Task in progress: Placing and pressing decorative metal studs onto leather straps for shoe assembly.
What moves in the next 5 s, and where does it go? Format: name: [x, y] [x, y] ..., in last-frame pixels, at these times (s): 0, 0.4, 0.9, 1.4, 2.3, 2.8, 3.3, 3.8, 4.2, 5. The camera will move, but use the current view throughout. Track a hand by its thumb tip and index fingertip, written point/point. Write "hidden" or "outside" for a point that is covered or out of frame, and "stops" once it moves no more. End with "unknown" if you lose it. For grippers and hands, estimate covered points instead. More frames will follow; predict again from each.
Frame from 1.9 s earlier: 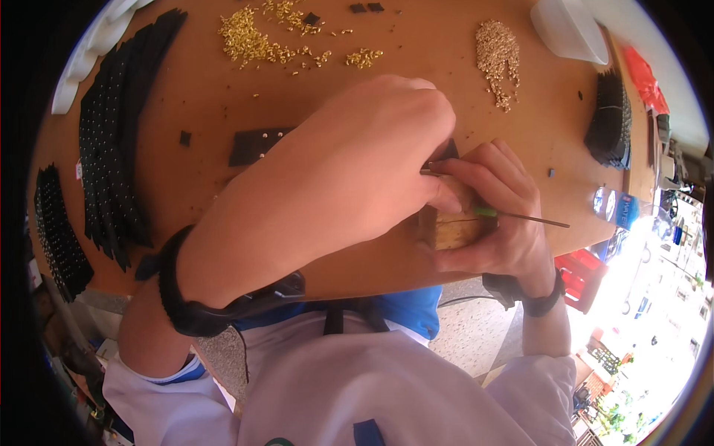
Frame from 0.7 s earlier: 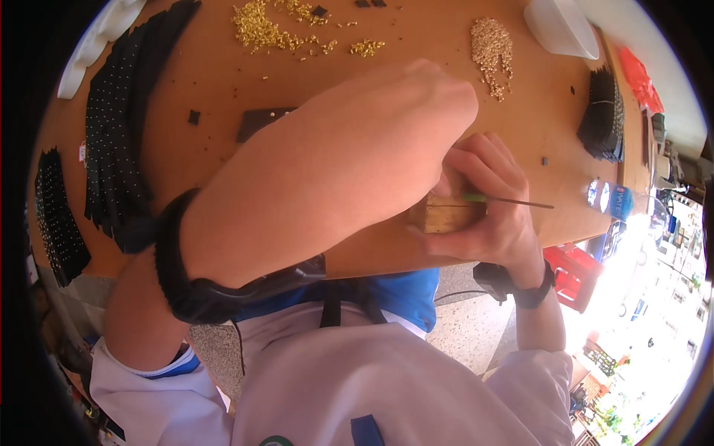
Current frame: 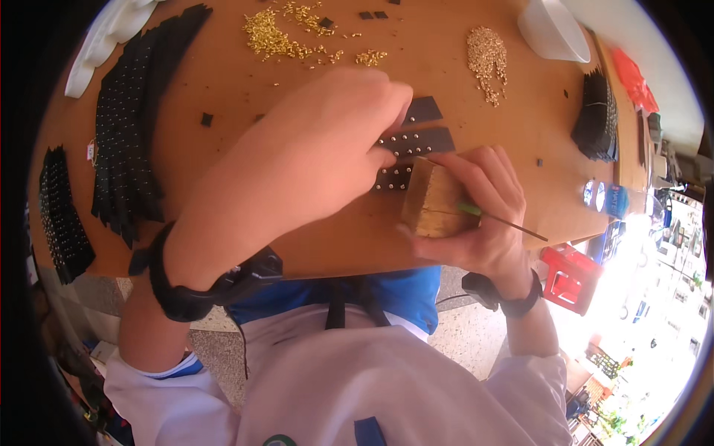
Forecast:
wooden block with green-handled awl stuck in it: [437, 201] [448, 199] [442, 210] [443, 214] [448, 210] [450, 211] stops
left hand: [397, 161]/[379, 123] [390, 183]/[376, 151] [386, 169]/[374, 152] [381, 176]/[372, 155] [381, 265]/[378, 195] [380, 268]/[378, 199] [380, 261]/[379, 201] [375, 257]/[384, 204] [374, 256]/[385, 206] [366, 267]/[371, 215]
right hand: [418, 221]/[435, 157] [423, 218]/[448, 158] [415, 229]/[443, 170] [415, 235]/[445, 175] [424, 236]/[452, 169] [425, 234]/[453, 168] [423, 233]/[454, 170] stops

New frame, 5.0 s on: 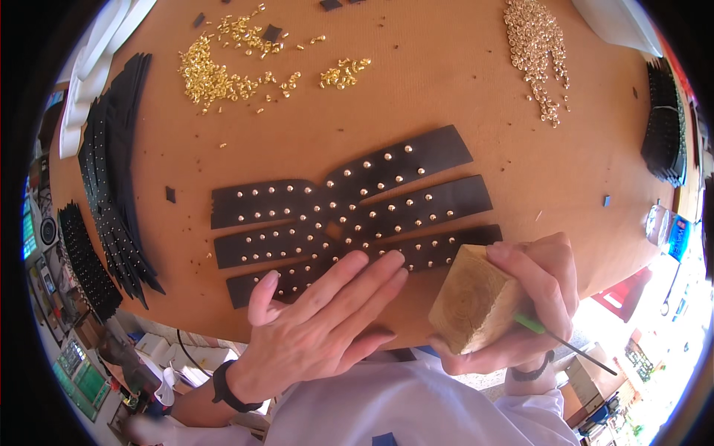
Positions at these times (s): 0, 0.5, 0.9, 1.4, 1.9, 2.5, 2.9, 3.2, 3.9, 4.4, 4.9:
wooden block with green-handled awl stuck in it: [476, 300] [476, 301] [476, 300] [478, 301] [478, 301] [477, 301] [481, 303] [509, 253] [453, 201] [463, 211] [465, 193]
left hand: [379, 328]/[384, 272] [378, 330]/[376, 278] [386, 327]/[385, 271] [386, 328]/[385, 269] [382, 328]/[383, 274] [377, 327]/[387, 280] [365, 326]/[377, 312] [294, 298]/[270, 265] [422, 194]/[369, 142] [408, 204]/[347, 142] [438, 189]/[358, 126]
right hand: [443, 316]/[486, 249] [443, 319]/[487, 252] [443, 320]/[488, 250] [443, 318]/[490, 250] [439, 324]/[490, 250] [447, 315]/[490, 250] [446, 321]/[496, 249] [473, 299]/[508, 186] [450, 246]/[414, 138] [449, 265]/[426, 142] [444, 235]/[416, 130]

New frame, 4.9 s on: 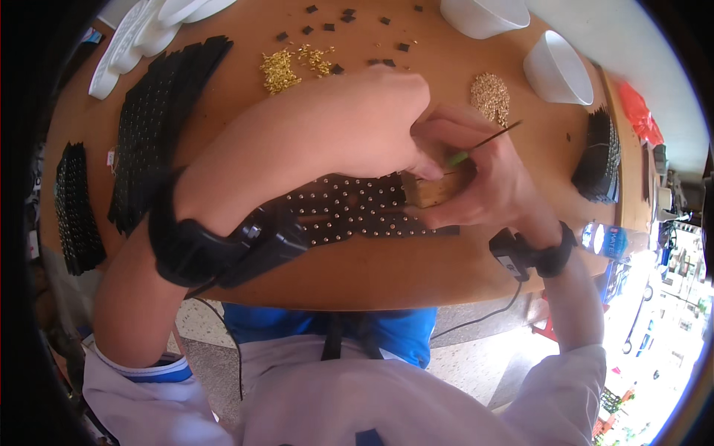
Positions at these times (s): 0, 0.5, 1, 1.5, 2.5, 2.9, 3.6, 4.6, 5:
wooden block with green-handled awl stuck in it: [437, 182] [410, 184] [405, 184] [406, 187] [417, 191] [375, 190] [380, 196] [550, 244] [547, 239]
left hand: [422, 177]/[380, 139] [404, 184]/[360, 148] [393, 179]/[363, 142] [387, 179]/[365, 144] [338, 158]/[334, 150] [371, 189]/[349, 154] [354, 184]/[341, 149] [354, 191]/[349, 183] [355, 185]/[348, 178]
right hand: [423, 212]/[414, 144] [406, 214]/[394, 147] [405, 215]/[388, 150] [402, 213]/[389, 150] [414, 244]/[415, 149] [376, 235]/[369, 154] [387, 222]/[365, 157] [531, 241]/[572, 226] [524, 305]/[557, 300]

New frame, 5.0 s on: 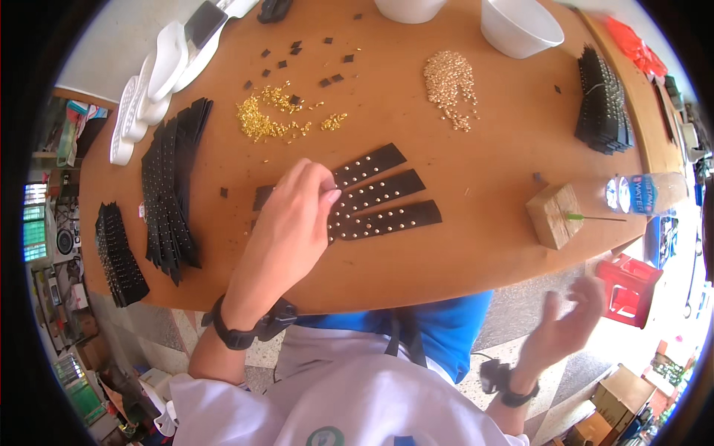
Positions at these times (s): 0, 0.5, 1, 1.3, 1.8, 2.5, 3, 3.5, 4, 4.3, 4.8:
left hand: [332, 196]/[323, 191] [349, 274]/[346, 266] [311, 257]/[300, 249] [315, 262]/[304, 248] [322, 265]/[307, 248] [320, 277]/[307, 257] [324, 286]/[309, 264] [326, 286]/[311, 266] [321, 280]/[307, 260] stops
right hand: [542, 287]/[580, 275] [394, 220]/[401, 211] [395, 202]/[405, 198] [395, 208]/[413, 202] [388, 205]/[419, 210] [404, 214]/[426, 210] [404, 212]/[431, 212] [399, 209]/[424, 212] [399, 225]/[406, 214] [394, 242]/[396, 232] [401, 260]/[400, 247]

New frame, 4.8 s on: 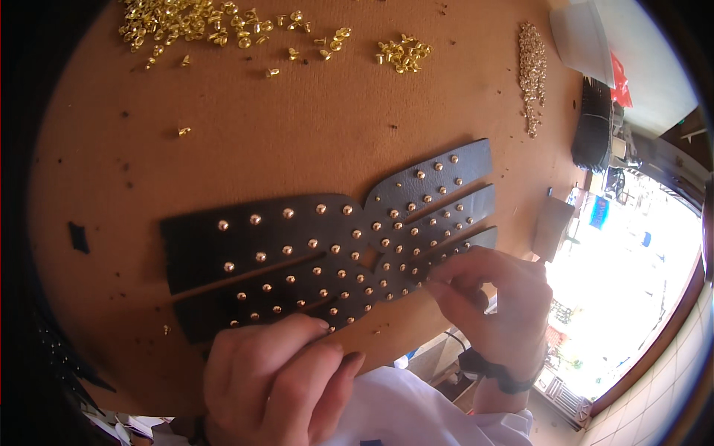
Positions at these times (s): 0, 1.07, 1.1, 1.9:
right hand: [432, 291]/[439, 280] [427, 271]/[441, 254] [427, 271]/[442, 255] [434, 265]/[453, 261]

